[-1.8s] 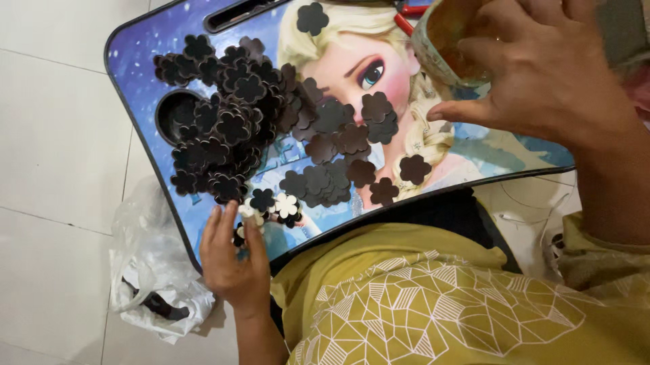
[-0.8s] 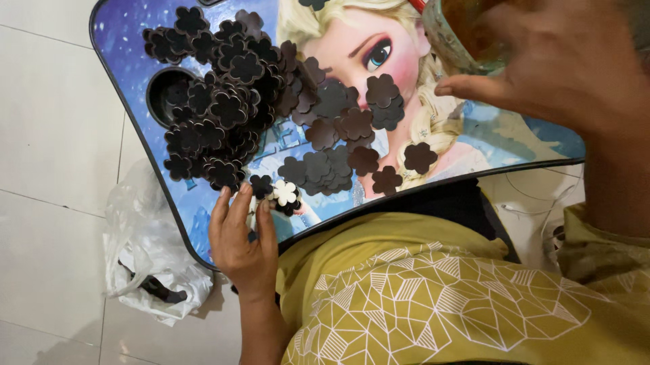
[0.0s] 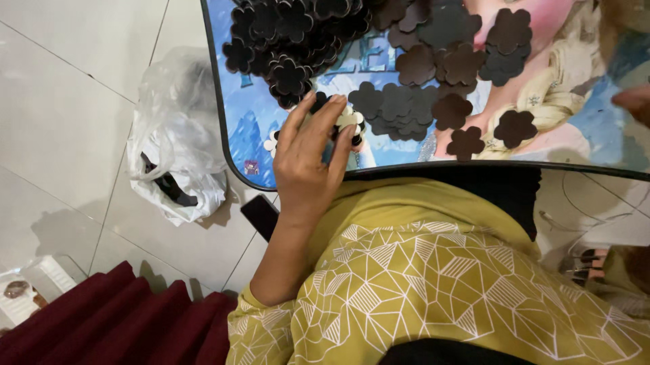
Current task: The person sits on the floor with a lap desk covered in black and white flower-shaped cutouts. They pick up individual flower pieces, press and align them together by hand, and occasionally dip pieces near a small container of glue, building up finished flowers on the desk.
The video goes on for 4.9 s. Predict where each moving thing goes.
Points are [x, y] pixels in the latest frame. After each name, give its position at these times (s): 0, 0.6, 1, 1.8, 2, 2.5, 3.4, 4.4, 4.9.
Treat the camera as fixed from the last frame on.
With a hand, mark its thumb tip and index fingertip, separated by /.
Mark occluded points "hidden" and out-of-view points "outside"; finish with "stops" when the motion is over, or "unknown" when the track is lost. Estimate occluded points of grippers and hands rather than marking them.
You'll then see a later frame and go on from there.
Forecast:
small black-and-white flower cutout: [349, 121] [349, 121] [354, 126] [406, 175] [403, 176] [408, 180] [481, 176] [492, 171] [459, 189]
brown flower cutout: [452, 111] [452, 111] [452, 111] [452, 111] [452, 111] [452, 111] [452, 111] [446, 180] [439, 188]
left hand: [349, 127]/[339, 100] [351, 133]/[336, 108] [350, 137]/[344, 126] [389, 185]/[384, 137] [388, 184]/[383, 135] [390, 183]/[384, 135] [415, 167]/[419, 142] [433, 175]/[446, 154] [429, 183]/[441, 148]
right hand: [563, 136]/[599, 100] [533, 208]/[519, 159] [459, 207]/[446, 179] [424, 200]/[404, 182] [424, 199]/[403, 183] [459, 198]/[436, 187] [504, 178]/[542, 145] [515, 170]/[540, 138] [481, 186]/[491, 150]

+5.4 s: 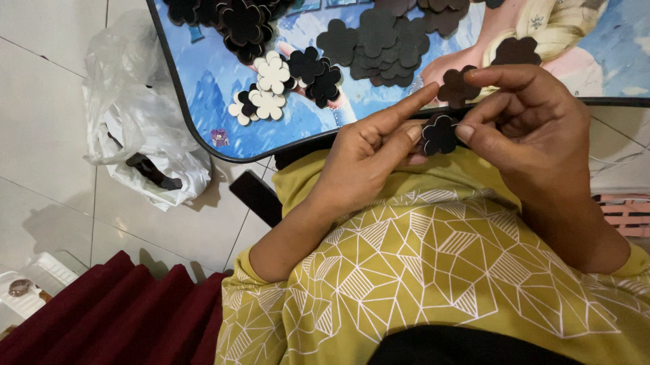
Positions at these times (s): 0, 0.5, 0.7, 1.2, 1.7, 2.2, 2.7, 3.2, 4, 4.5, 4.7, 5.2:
small black-and-white flower cutout: [440, 134] [438, 135] [437, 134] [433, 134] [430, 132] [434, 134] [444, 124] [444, 124] [442, 120] stops
brown flower cutout: [433, 136] [432, 135] [433, 135] [431, 135] [429, 132] [433, 135] [444, 123] stops
left hand: [418, 132]/[433, 90] [408, 128]/[428, 87] [415, 128]/[427, 85] [427, 143]/[429, 86] [422, 137]/[423, 85] [425, 139]/[422, 85] [445, 170]/[428, 76] [431, 143]/[415, 77] [432, 144]/[398, 63] [424, 130]/[398, 69] [420, 127]/[396, 68] [418, 126]/[393, 65]
right hand: [467, 129]/[477, 87] [464, 131]/[475, 84] [459, 130]/[471, 84] [451, 128]/[465, 80] [470, 126]/[483, 77] [457, 136]/[471, 87] [472, 120]/[491, 67] [471, 122]/[487, 67] [454, 118]/[477, 78] [452, 119]/[474, 78] [451, 122]/[477, 75] [450, 117]/[474, 76]

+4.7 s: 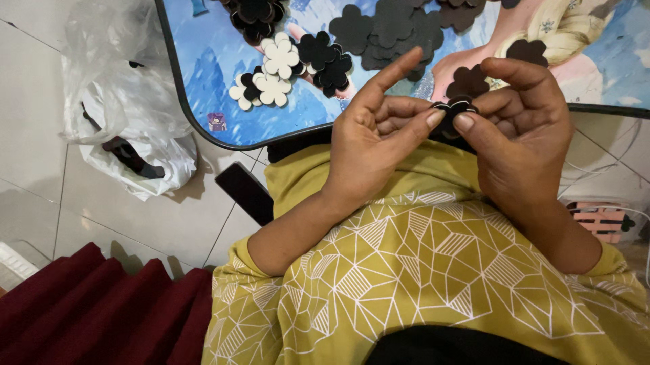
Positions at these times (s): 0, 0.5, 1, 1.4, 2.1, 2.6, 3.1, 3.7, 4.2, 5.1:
small black-and-white flower cutout: [452, 118] [452, 116] [449, 116] [456, 117] [452, 119] [454, 138] [360, 45] hidden hidden hidden
brown flower cutout: [452, 120] [452, 118] [450, 119] [456, 119] [452, 122] [454, 140] [361, 46] hidden hidden hidden
small black-and-white flower cutout: [317, 50] [317, 50] [317, 50] [317, 50] [317, 50] [317, 50] hidden hidden [321, 54] [345, 86]
left hand: [435, 121]/[413, 60] [432, 119]/[410, 56] [433, 118]/[415, 60] [417, 105]/[412, 59] [438, 125]/[427, 72] [440, 135]/[438, 82] [370, 62]/[356, 2] [319, 70]/[310, 27] [328, 67]/[323, 27] [341, 72]/[337, 34]
right hand: [464, 119]/[492, 72] [464, 113]/[490, 73] [463, 113]/[489, 71] [470, 113]/[496, 69] [465, 117]/[489, 78] [445, 154]/[475, 68] [445, 164]/[570, 54] outside outside outside

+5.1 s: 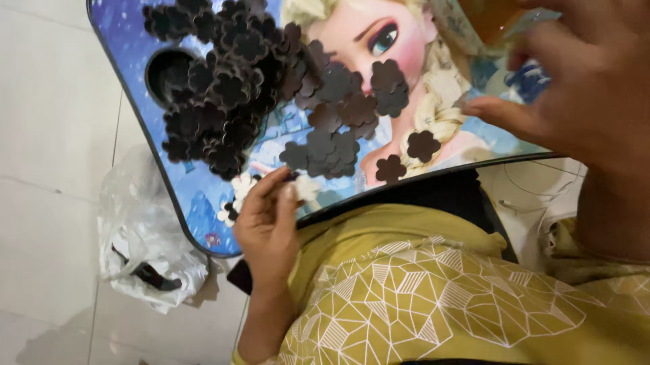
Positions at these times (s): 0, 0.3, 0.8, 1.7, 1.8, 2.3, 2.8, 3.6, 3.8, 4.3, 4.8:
small black-and-white flower cutout: [303, 189] [359, 192] [363, 198] [372, 206] [373, 209] [398, 177] [404, 175] [378, 205] stops
brown flower cutout: hidden hidden hidden hidden hidden hidden [327, 166] [368, 208] stops
left hand: [290, 189]/[282, 168] [338, 201]/[329, 170] [344, 204]/[336, 174] [351, 209]/[350, 178] [354, 209]/[354, 178] [321, 166]/[311, 152] [309, 169]/[315, 165] [356, 204]/[364, 177] [354, 203]/[364, 178] [350, 201]/[362, 177] [363, 214]/[361, 176]
right hand: [475, 109]/[531, 69] [413, 186]/[404, 176] [375, 215]/[360, 206] [377, 199]/[372, 193] [380, 201]/[379, 184] [408, 180]/[420, 149] [414, 176]/[430, 143] [382, 203]/[376, 155] [380, 204]/[373, 159] [379, 204]/[370, 157] [377, 206]/[368, 158]

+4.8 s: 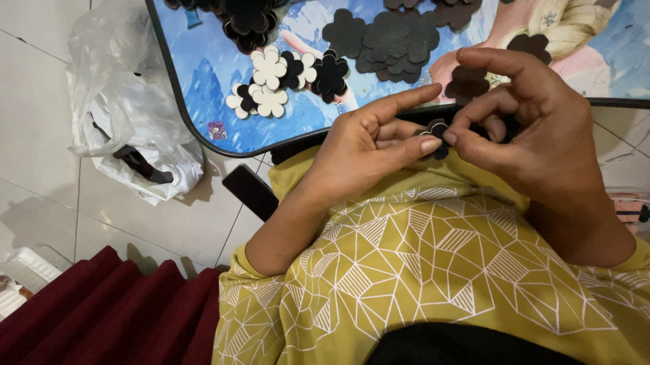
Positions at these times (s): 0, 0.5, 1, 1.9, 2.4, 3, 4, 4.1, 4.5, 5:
small black-and-white flower cutout: [435, 140] [432, 138] [435, 132] [440, 133] [441, 129] [456, 107] [429, 99] [387, 57] [302, 3] [302, 3]
brown flower cutout: [433, 140] [431, 138] [434, 132] [439, 133] [441, 129] [456, 107] [430, 101] [387, 58] [302, 3] [302, 3]
left hand: [427, 143]/[436, 88] [424, 141]/[432, 87] [422, 135]/[428, 81] [432, 134]/[431, 77] [435, 131]/[427, 75] [440, 147]/[432, 67] [414, 115]/[407, 59] [372, 80]/[351, 25] [295, 13]/outside outside
right hand: [450, 137]/[465, 60] [450, 136]/[465, 60] [474, 123]/[488, 53] [460, 135]/[481, 59] [458, 130]/[482, 54] [480, 107]/[515, 40] [447, 151]/[491, 46] [483, 141]/[492, 56] [558, 111]/[525, 60] outside

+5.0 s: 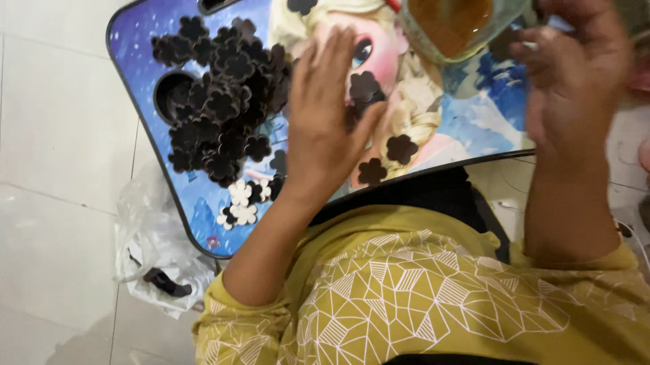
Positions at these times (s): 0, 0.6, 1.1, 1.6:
clear container of amber glue: [455, 18] outside outside [462, 0]
left hand: [384, 103]/[343, 41] [469, 46]/outside [470, 45]/outside [465, 53]/outside
right hand: [545, 40]/[554, 15] [528, 22]/outside [510, 34]/outside [509, 55]/[518, 23]

